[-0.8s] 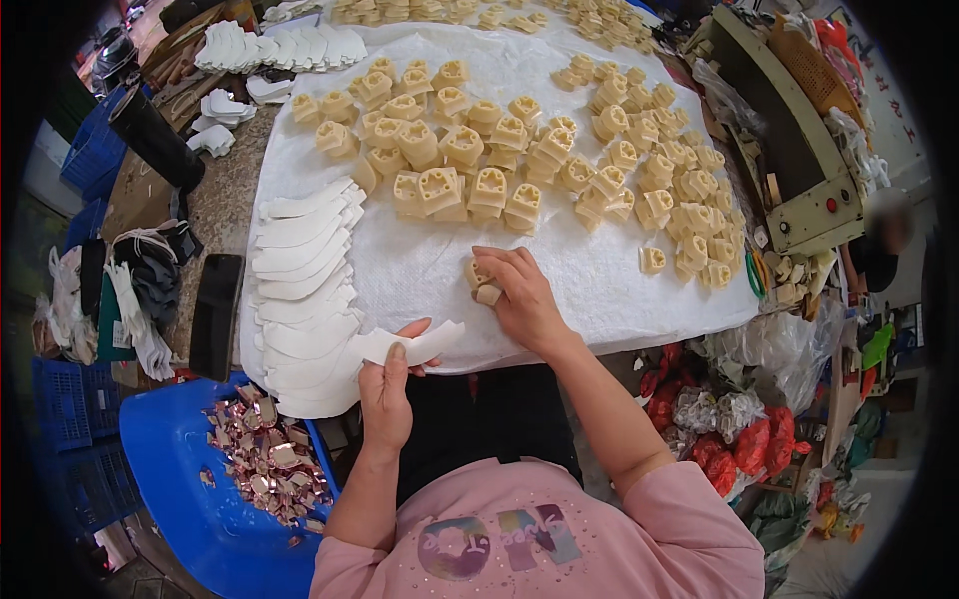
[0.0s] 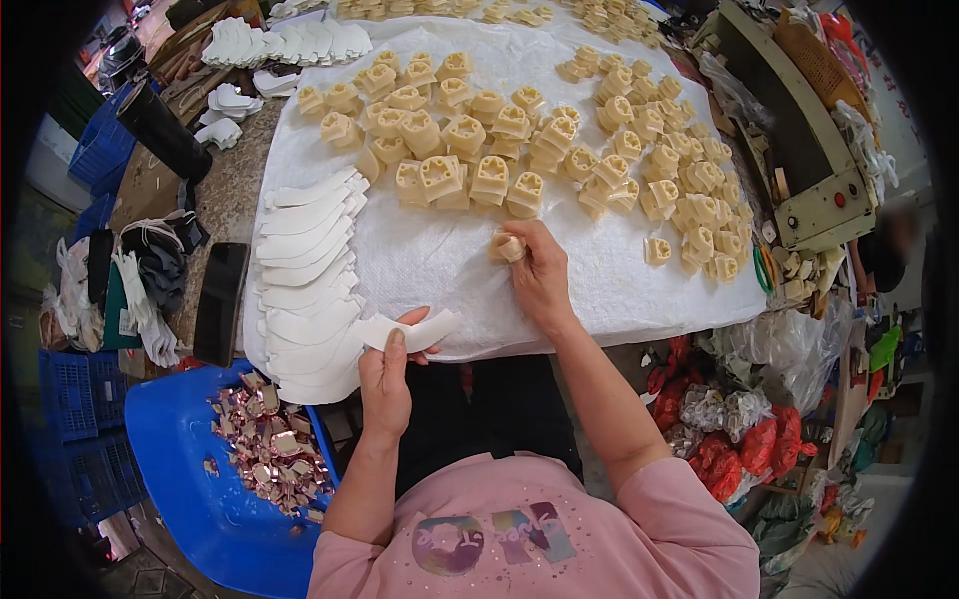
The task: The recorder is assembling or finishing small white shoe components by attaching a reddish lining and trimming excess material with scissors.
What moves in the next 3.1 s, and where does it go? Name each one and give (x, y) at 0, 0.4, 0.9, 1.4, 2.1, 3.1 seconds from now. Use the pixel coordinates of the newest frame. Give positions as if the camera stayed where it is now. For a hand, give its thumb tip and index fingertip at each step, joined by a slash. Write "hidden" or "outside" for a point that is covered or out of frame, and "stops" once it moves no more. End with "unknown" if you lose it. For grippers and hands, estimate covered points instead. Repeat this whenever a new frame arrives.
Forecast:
white curved heel cover piece: (408, 332) (410, 329) (424, 335) (434, 357) (431, 349) (464, 362)
beige plastic shoe heel: (506, 247) (491, 253) (495, 348) (477, 374) (463, 358) (484, 371)
left hand: (396, 331)/(421, 314) (384, 326)/(412, 307) (414, 337)/(443, 314) (431, 360)/(460, 334) (419, 357)/(434, 334) (449, 371)/(451, 349)
right hand: (510, 247)/(507, 227) (511, 263)/(490, 227) (494, 350)/(503, 319) (484, 365)/(488, 357) (475, 363)/(474, 353) (487, 370)/(479, 362)

